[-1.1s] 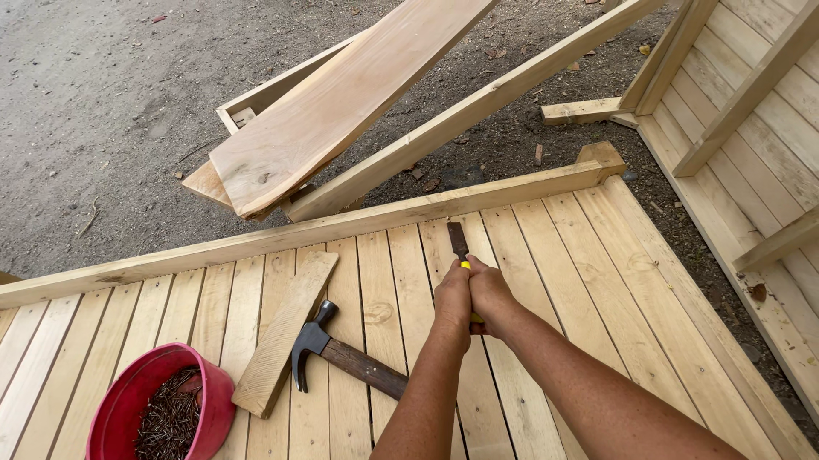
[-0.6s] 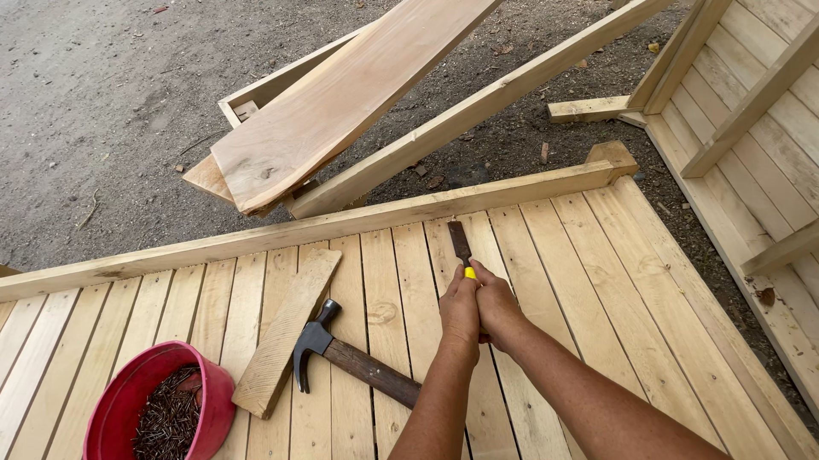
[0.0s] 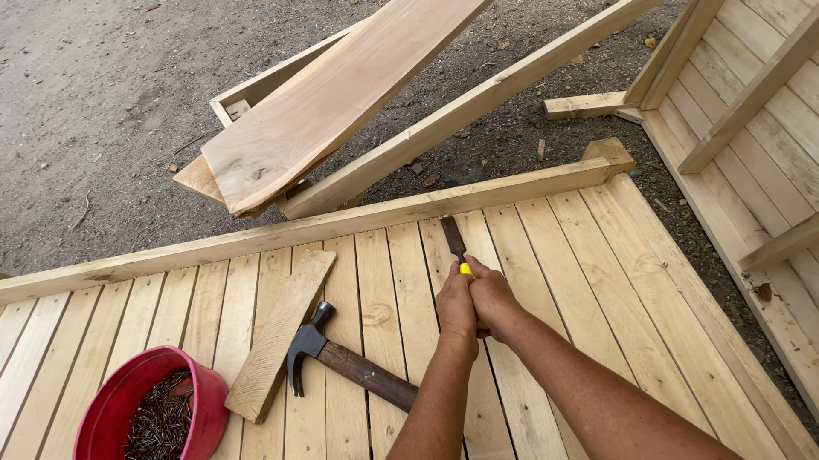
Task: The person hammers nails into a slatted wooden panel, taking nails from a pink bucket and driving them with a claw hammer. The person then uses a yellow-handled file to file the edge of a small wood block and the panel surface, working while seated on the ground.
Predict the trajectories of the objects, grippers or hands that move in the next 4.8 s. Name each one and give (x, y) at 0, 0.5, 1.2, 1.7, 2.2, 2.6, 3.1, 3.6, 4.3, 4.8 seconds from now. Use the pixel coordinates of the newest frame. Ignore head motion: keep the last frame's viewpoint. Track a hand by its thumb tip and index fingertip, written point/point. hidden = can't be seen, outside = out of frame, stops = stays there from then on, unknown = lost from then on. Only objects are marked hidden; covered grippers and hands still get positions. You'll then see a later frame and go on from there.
yellow-handled metal file: (465, 266) (463, 267) (457, 264) (457, 261) (452, 260) (450, 263) (452, 271) (445, 275) (450, 271) (444, 268)
left hand: (461, 272)/(455, 260) (460, 273)/(457, 265) (450, 268)/(450, 266) (454, 266)/(450, 263) (443, 262)/(448, 262) (443, 263)/(445, 261) (444, 274)/(460, 279) (436, 277)/(451, 283) (441, 272)/(456, 279) (436, 270)/(450, 275)
right hand: (469, 281)/(471, 256) (466, 280)/(469, 255) (462, 278)/(466, 255) (460, 277)/(463, 253) (454, 272)/(460, 249) (451, 275)/(457, 253) (452, 289)/(460, 260) (443, 292)/(453, 264) (449, 286)/(455, 259) (445, 283)/(451, 257)

